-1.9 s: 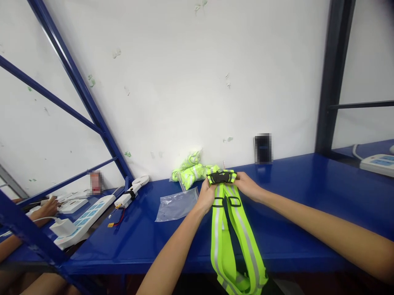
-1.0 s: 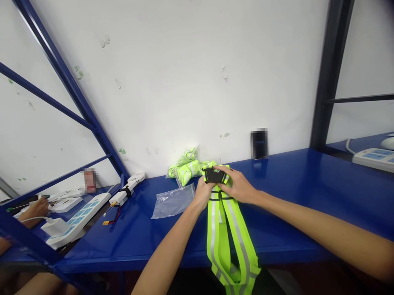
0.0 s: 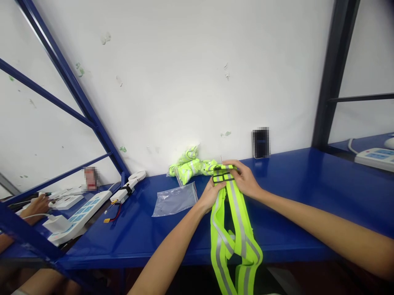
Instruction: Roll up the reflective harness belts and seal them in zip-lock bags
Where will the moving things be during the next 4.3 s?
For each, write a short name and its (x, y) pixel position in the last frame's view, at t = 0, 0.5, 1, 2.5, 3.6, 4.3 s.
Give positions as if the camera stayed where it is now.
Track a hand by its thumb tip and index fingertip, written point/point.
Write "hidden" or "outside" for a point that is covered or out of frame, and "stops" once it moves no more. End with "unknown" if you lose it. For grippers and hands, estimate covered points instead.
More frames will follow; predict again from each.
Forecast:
neon reflective harness belt: (230, 215) (229, 214) (234, 214) (225, 206) (226, 209) (228, 205)
left hand: (227, 183)/(224, 176) (221, 183)/(217, 173) (227, 181)/(224, 173) (217, 175)/(216, 172) (220, 179)/(214, 170) (219, 177)/(214, 170)
right hand: (231, 170)/(222, 166) (223, 179)/(219, 164) (226, 174)/(226, 161) (223, 180)/(222, 169) (225, 180)/(220, 170) (225, 177)/(224, 166)

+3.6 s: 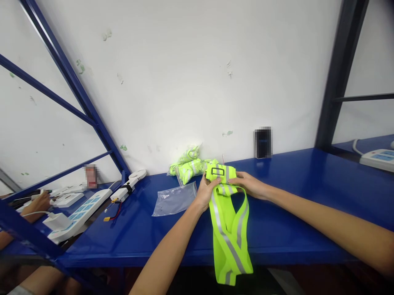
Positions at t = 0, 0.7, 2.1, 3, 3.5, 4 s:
neon reflective harness belt: (228, 209) (229, 205) (224, 200) (223, 184) (226, 182) (221, 182)
left hand: (221, 178)/(215, 170) (221, 177)/(216, 169) (212, 171)/(226, 171) (221, 179)/(215, 172) (222, 181)/(215, 172) (217, 181)/(213, 167)
right hand: (227, 180)/(222, 170) (227, 177)/(225, 165) (225, 169)/(226, 171) (225, 178)/(223, 172) (228, 166)/(224, 160) (226, 173)/(222, 170)

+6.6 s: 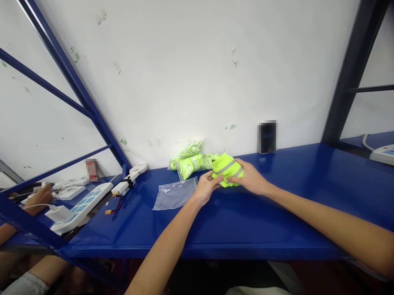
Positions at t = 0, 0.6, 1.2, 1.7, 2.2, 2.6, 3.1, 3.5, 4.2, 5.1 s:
neon reflective harness belt: (227, 169) (228, 171) (222, 169) (222, 174) (226, 172) (229, 174) (223, 181) (223, 183) (223, 185) (223, 187)
clear zip-lock bag: (175, 194) (175, 194) (175, 194) (175, 194) (175, 194) (175, 194) (174, 195) (178, 192) (186, 188) (193, 189)
left hand: (225, 177)/(224, 172) (232, 182)/(225, 175) (224, 180)/(219, 169) (223, 183)/(207, 167) (222, 177)/(212, 166) (203, 175)/(204, 171) (198, 180)/(196, 181) (201, 179)/(198, 188) (207, 184)/(210, 180) (223, 203)/(218, 175)
right hand: (227, 178)/(226, 165) (232, 177)/(226, 166) (228, 177)/(224, 161) (227, 183)/(216, 164) (228, 184)/(221, 161) (227, 179)/(224, 160) (222, 185)/(220, 170) (222, 187)/(222, 174) (219, 186)/(217, 178) (222, 191)/(221, 178)

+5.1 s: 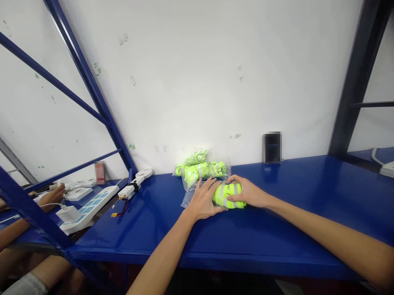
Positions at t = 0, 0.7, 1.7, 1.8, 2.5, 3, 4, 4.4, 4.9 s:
neon reflective harness belt: (228, 195) (222, 190) (213, 199) (212, 203) (212, 203) (210, 204) (212, 205) stops
clear zip-lock bag: (200, 195) (199, 195) (219, 197) (220, 200) (220, 200) (218, 202) (219, 203) (216, 204) (215, 206)
left hand: (229, 211)/(223, 182) (227, 204)/(222, 181) (223, 170)/(224, 176) (226, 180)/(222, 188) (229, 181)/(227, 182) (225, 175)/(224, 182) (229, 182)/(228, 186) stops
right hand: (227, 198)/(226, 185) (227, 190)/(226, 178) (234, 176)/(232, 192) (233, 191)/(238, 198) (230, 185)/(234, 192) (228, 184)/(227, 187) (228, 185)/(228, 190) stops

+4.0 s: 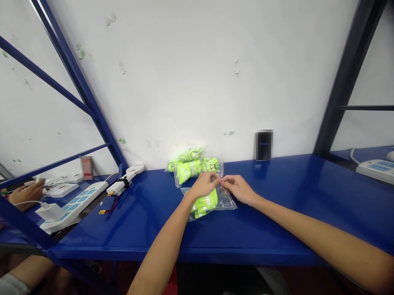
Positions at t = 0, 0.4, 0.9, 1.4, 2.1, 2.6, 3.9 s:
left hand: (221, 179)/(219, 183) (218, 180)/(218, 183) (218, 178)/(219, 181) (217, 176)/(219, 182) (218, 175)/(219, 185) (212, 174)/(209, 182) (218, 187)/(222, 187)
right hand: (220, 182)/(220, 187) (219, 184)/(222, 189) (219, 182)/(220, 187) (218, 179)/(225, 189) stops

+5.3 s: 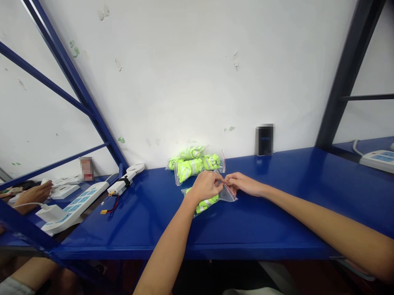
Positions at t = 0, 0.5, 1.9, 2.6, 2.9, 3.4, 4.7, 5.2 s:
neon reflective harness belt: (206, 202) (206, 201) (211, 190) (229, 174) (241, 170) (238, 161) (242, 163) (242, 163)
clear zip-lock bag: (212, 196) (209, 195) (207, 192) (186, 202) (152, 201) (153, 192) (143, 190) (143, 190)
bagged rolled neon harness: (190, 169) (190, 169) (190, 169) (190, 169) (190, 169) (190, 169) (195, 174) (209, 175)
left hand: (220, 185)/(226, 185) (217, 181)/(219, 181) (207, 177)/(208, 170) (186, 190)/(185, 194) (154, 191)/(154, 187) (164, 187)/(160, 182) (179, 169)/(180, 179) (213, 176)/(208, 186)
right hand: (226, 183)/(227, 188) (223, 182)/(225, 182) (215, 191)/(216, 191) (247, 164)/(242, 159) (252, 157)/(257, 145) (238, 165)/(239, 159) (218, 187)/(212, 181) (213, 188)/(219, 190)

